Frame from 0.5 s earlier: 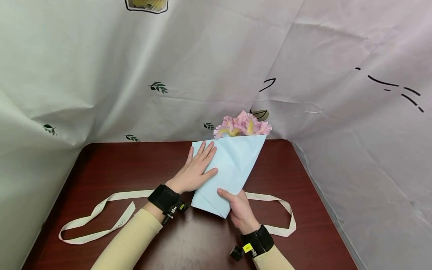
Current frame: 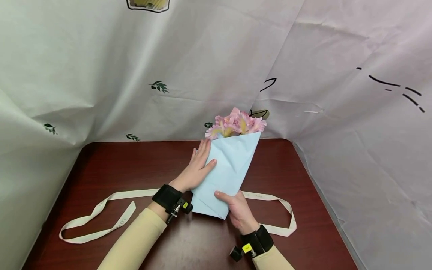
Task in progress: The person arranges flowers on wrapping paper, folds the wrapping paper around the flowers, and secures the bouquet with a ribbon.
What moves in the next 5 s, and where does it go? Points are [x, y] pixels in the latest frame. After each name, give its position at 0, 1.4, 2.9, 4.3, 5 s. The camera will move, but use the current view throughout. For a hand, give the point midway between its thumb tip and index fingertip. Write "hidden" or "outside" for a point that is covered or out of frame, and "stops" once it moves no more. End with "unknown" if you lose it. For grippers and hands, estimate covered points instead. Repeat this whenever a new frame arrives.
pink flower bouquet wrapped in light blue paper: [227, 163] [230, 162] [223, 167] [202, 183] [201, 183]
left hand: [213, 151] [200, 163] [208, 182] [186, 175] [182, 175]

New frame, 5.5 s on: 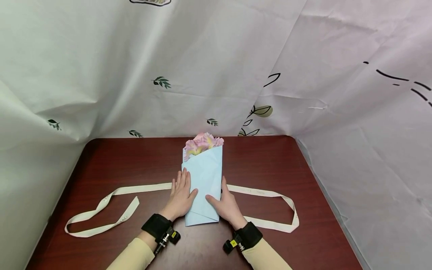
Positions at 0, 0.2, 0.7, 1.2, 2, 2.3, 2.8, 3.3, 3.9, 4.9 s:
long cream ribbon: [166, 186] [166, 186] [166, 186] [166, 186] [166, 186] [177, 190] [179, 190] [176, 190] [191, 183] [239, 163]
left hand: [193, 182] [193, 181] [193, 190] [194, 191] [163, 188] [151, 197] [153, 185] [168, 163] [217, 155] [230, 165]
right hand: [217, 187] [218, 186] [214, 185] [213, 187] [252, 187] [263, 196] [265, 188] [259, 165] [227, 147] [228, 146]

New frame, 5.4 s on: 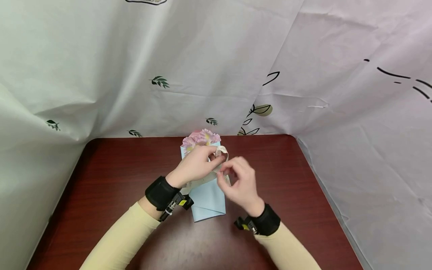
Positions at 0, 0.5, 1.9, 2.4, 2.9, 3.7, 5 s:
long cream ribbon: [215, 174] [213, 174] [204, 173] [215, 175] [217, 175] [215, 178] [207, 180]
left hand: [223, 161] [217, 163] [176, 126] [220, 182] [217, 177] [212, 179] [208, 180]
right hand: [221, 169] [216, 171] [220, 165] [222, 160] [222, 155] [221, 158] [210, 181]

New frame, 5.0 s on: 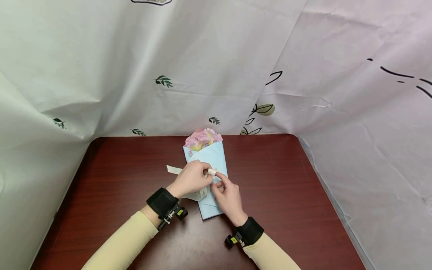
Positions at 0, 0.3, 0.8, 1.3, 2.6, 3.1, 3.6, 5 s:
left hand: [210, 179] [208, 178] [206, 177] [204, 175] [197, 187] [187, 189] [187, 185] [188, 191]
right hand: [213, 179] [218, 181] [229, 185] [230, 181] [266, 166] [262, 182] [255, 177] [239, 185]

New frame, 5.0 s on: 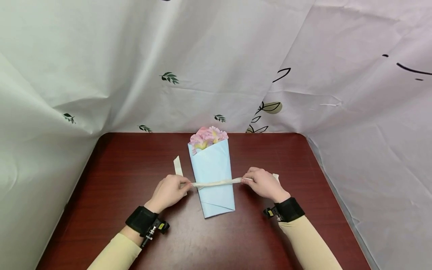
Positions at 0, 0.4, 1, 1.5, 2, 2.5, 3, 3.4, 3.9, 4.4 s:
pink flower bouquet wrapped in light blue paper: [212, 173] [212, 173] [212, 173] [207, 173] [205, 173] [206, 172] [207, 172] [203, 174] stops
left hand: [192, 188] [189, 190] [188, 195] [174, 193] [170, 190] [165, 186] [161, 181] [157, 182] [149, 190] [113, 184]
right hand: [243, 184] [242, 185] [242, 189] [252, 186] [260, 187] [266, 189] [269, 192] [271, 191] [271, 178] [287, 167]

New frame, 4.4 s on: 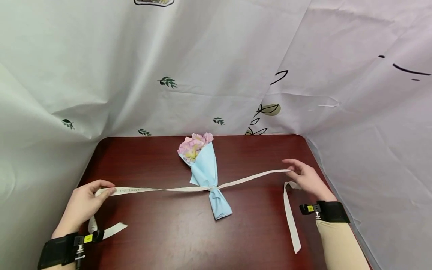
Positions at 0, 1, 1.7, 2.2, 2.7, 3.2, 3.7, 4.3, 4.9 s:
long cream ribbon: [212, 188] [209, 190] [204, 191] stops
left hand: [112, 189] [178, 193] [173, 177] [184, 176] [192, 176] [189, 174] [190, 175] [192, 176] [197, 182]
right hand: [288, 168] [229, 186] [229, 191] [228, 193] [228, 193] [228, 193] [228, 193] [233, 195] [240, 184]

